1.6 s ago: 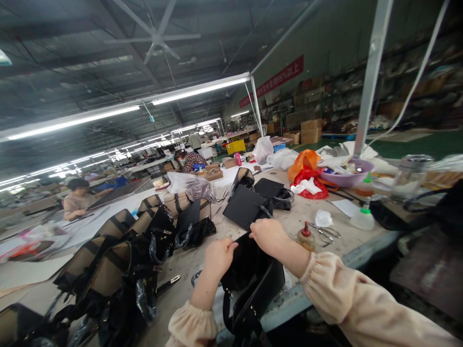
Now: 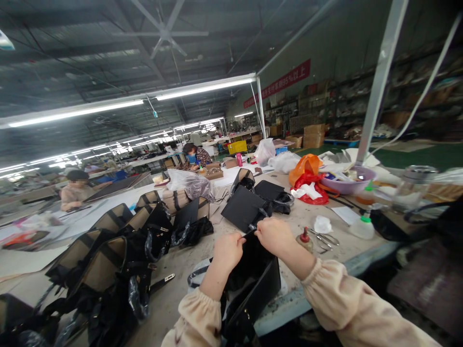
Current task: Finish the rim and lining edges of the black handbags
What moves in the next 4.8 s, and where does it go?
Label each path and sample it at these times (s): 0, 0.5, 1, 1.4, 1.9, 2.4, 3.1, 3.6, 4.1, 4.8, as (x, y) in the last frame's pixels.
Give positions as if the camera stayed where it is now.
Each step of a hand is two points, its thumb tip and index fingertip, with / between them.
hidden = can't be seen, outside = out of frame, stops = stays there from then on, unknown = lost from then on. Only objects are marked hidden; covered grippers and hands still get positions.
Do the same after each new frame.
left hand: (242, 240)/(240, 245) (250, 236)/(252, 231) (252, 236)/(250, 237) (256, 233)/(251, 236) (245, 234)/(242, 235) (239, 234)/(235, 239) (221, 239)/(220, 245) (212, 253)/(207, 269) (257, 255)/(254, 247) (256, 243)/(252, 244)
right hand: (258, 229)/(261, 232) (260, 231)/(262, 232) (260, 230)/(263, 231) (276, 267)/(269, 245) (279, 296)/(255, 278) (267, 303)/(264, 262) (285, 288)/(266, 257) (282, 254)/(273, 242) (276, 258)/(271, 243) (271, 251)/(267, 247)

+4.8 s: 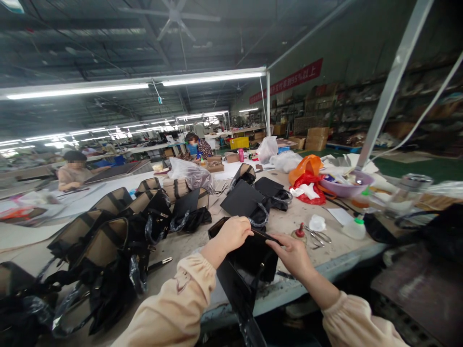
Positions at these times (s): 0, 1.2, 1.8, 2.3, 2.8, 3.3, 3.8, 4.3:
left hand: (255, 233)/(251, 234) (255, 230)/(249, 232) (251, 230)/(247, 232) (245, 228)/(241, 229) (246, 226)/(241, 227) (243, 226)/(238, 226) (236, 226)/(232, 226) (237, 223)/(232, 224)
right hand: (269, 240)/(265, 237) (263, 234)/(262, 238) (256, 234)/(255, 234) (257, 231)/(257, 235) (256, 231)/(259, 238) (248, 226)/(252, 232) stops

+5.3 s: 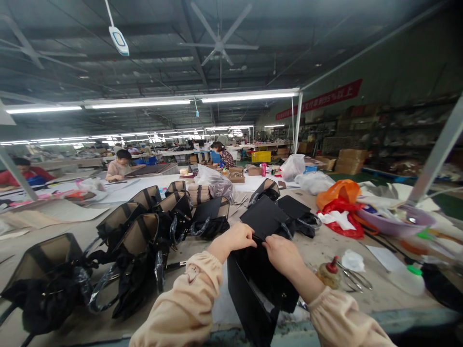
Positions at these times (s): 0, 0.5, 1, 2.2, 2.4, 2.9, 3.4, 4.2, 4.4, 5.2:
black handbag: (261, 280) (260, 280) (259, 283) (272, 290) (272, 290) (273, 287) (274, 287) (273, 288) (272, 288) (271, 292)
left hand: (257, 245)/(251, 245) (253, 239)/(248, 240) (253, 236)/(249, 238) (266, 251)/(259, 242) (262, 245)/(261, 243) (256, 256)/(252, 242) (254, 250)/(253, 251) (263, 243)/(260, 244) (261, 240)/(256, 241) (262, 238)/(256, 238)

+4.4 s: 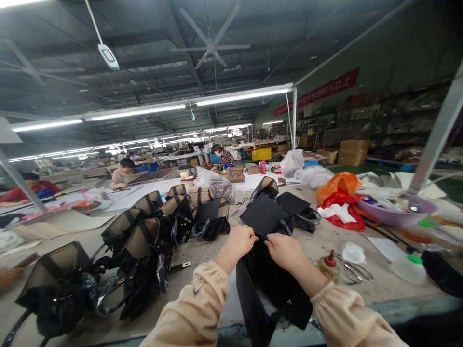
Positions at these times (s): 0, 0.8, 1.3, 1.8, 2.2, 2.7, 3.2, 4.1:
left hand: (258, 237)/(253, 239) (258, 236)/(253, 236) (255, 234)/(252, 235) (255, 240)/(252, 241) (251, 236)/(249, 238) (251, 235)/(249, 237) (252, 241)/(251, 233) (244, 245)/(241, 235)
right hand: (268, 241)/(271, 246) (268, 241)/(272, 247) (261, 236)/(265, 241) (263, 237)/(266, 242) (262, 237)/(265, 242) (260, 236)/(261, 238) (261, 234)/(262, 237) (266, 235)/(267, 240)

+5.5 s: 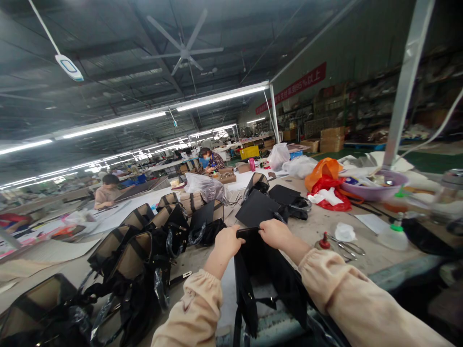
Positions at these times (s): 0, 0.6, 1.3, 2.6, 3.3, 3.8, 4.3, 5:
left hand: (244, 242)/(240, 232) (243, 237)/(238, 241) (245, 237)/(241, 237) (250, 233)/(252, 235) (247, 236)/(249, 227) (246, 233)/(247, 230) (248, 236)/(249, 232) (248, 234)/(247, 235)
right hand: (261, 231)/(263, 235) (265, 228)/(267, 233) (267, 232)/(262, 226) (258, 235)/(253, 231) (254, 233)/(255, 233) (255, 230)/(256, 232) stops

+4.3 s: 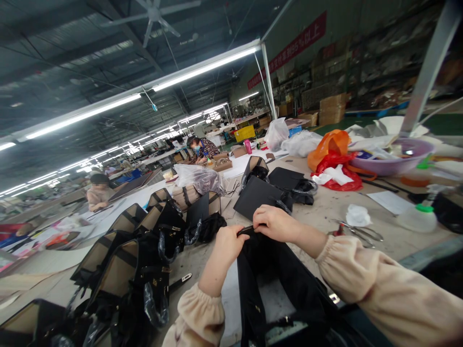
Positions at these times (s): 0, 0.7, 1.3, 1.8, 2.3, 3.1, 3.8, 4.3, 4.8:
black handbag: (278, 282) (278, 280) (279, 280) (276, 279) (277, 278) (288, 277) (289, 275) stops
left hand: (248, 237)/(248, 231) (247, 234)/(246, 235) (246, 231)/(245, 234) (247, 229)/(244, 234) (252, 227)/(250, 229) (263, 225)/(260, 230) (261, 225)/(258, 227) (260, 226)/(255, 228) (260, 224)/(258, 224)
right hand: (256, 228)/(256, 232) (257, 226)/(257, 230) (256, 226)/(258, 229) (257, 224)/(257, 227) (259, 222)/(258, 224) (268, 228)/(264, 222) (268, 224)/(266, 224) (264, 222)/(265, 222) (266, 220)/(266, 221)

